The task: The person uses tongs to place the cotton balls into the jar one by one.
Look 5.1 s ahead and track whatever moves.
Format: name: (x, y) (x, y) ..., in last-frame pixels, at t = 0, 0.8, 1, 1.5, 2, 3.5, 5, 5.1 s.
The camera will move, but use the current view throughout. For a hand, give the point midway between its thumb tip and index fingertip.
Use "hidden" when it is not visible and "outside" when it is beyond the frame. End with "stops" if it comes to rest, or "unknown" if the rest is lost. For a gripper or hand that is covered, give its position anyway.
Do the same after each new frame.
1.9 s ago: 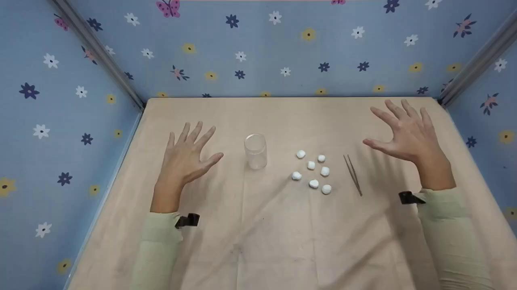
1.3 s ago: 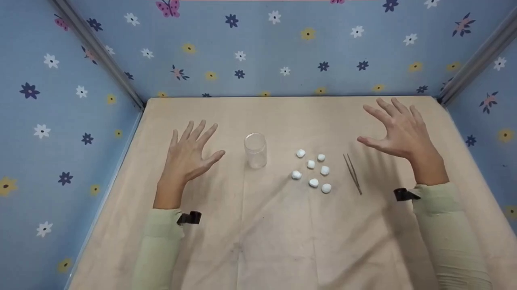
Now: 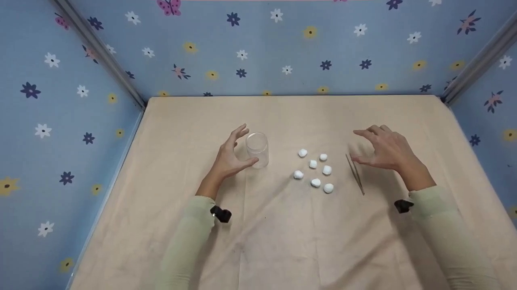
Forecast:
metal tweezers: (355, 174) (355, 174) (355, 174) (355, 170) (355, 166) (357, 162) (354, 155) (352, 155)
left hand: (246, 138) (251, 145) (251, 146) stops
right hand: (348, 142) (348, 161) (347, 164) (346, 164) (349, 163) (353, 161) (349, 153) (346, 153)

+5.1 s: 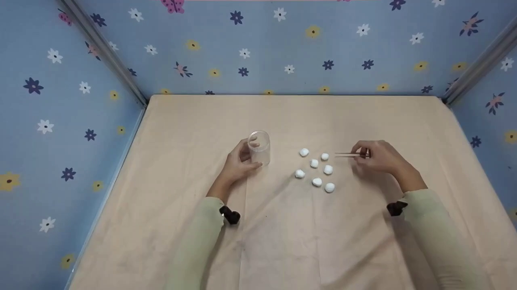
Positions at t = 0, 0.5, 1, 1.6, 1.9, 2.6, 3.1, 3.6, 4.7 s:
metal tweezers: (354, 155) (348, 154) (343, 155) (341, 156) (340, 156) (339, 157) (339, 153) (341, 148) (334, 144)
white cotton ball: (325, 156) (325, 156) (325, 156) (323, 157) (323, 158) (321, 158) (321, 155) (322, 150) (315, 143)
right hand: (348, 153) (343, 152) (340, 153) (338, 155) (337, 155) (335, 155) (336, 151) (337, 146) (331, 141)

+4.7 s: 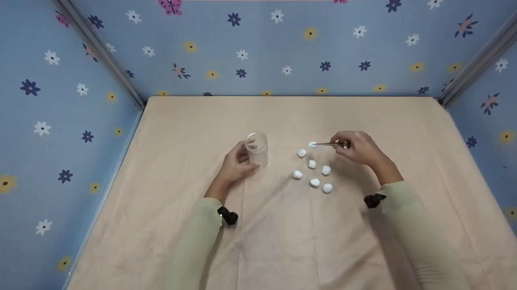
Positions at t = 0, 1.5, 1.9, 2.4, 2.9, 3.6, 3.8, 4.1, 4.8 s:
metal tweezers: (332, 144) (316, 137) (308, 135) (300, 135) (289, 135) (279, 135) stops
white cotton ball: (313, 144) (295, 137) (288, 136) (279, 136) (269, 136) (259, 136) (258, 136) (257, 137) (255, 161)
right hand: (328, 141) (310, 135) (303, 134) (294, 133) (285, 133) (275, 134) stops

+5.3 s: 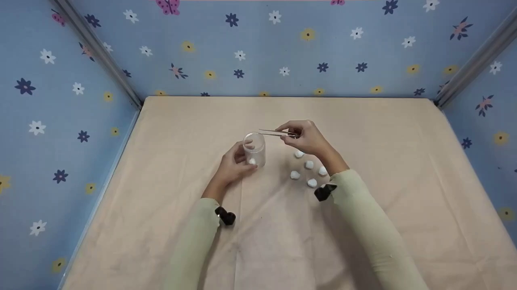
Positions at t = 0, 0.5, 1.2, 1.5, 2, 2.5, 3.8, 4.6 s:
metal tweezers: (279, 133) (286, 132) (296, 131) (299, 131) (309, 133) (319, 135) (316, 148) (315, 152)
right hand: (273, 131) (279, 130) (290, 129) (293, 129) (304, 132) (313, 134) (310, 147) (310, 151)

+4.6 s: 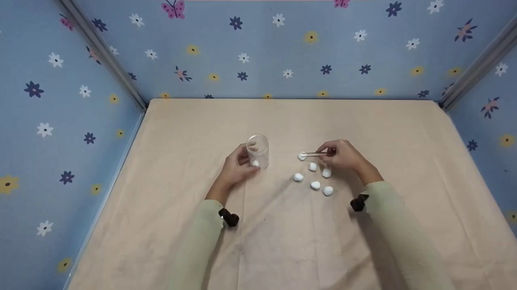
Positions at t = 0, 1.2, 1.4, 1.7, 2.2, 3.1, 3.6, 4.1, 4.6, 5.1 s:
metal tweezers: (318, 154) (320, 156) (321, 154) (323, 151) (325, 144) (324, 137) (323, 135) (318, 135) (313, 133) (307, 132)
white cotton ball: (302, 155) (303, 156) (303, 156) (306, 153) (306, 144) (305, 137) (303, 135) (298, 134) (292, 133) (286, 131)
right hand: (313, 153) (314, 155) (316, 154) (317, 151) (319, 144) (318, 136) (317, 134) (312, 133) (307, 132) (300, 130)

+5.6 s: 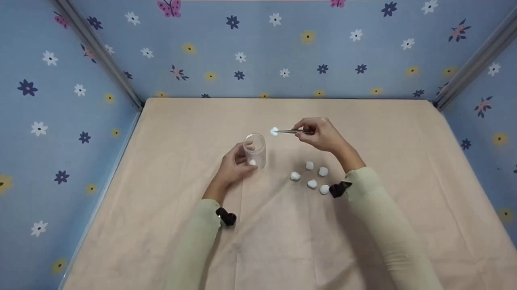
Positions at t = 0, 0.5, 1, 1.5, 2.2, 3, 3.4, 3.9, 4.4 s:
metal tweezers: (296, 131) (286, 132) (279, 133) (275, 135) (274, 136) (278, 134) (284, 133) (292, 135) (298, 140)
white cotton ball: (274, 131) (265, 133) (258, 135) (253, 136) (260, 162) stops
right hand: (289, 130) (280, 130) (273, 132) (269, 133) (269, 134) (271, 133) (277, 131) (285, 133) (292, 138)

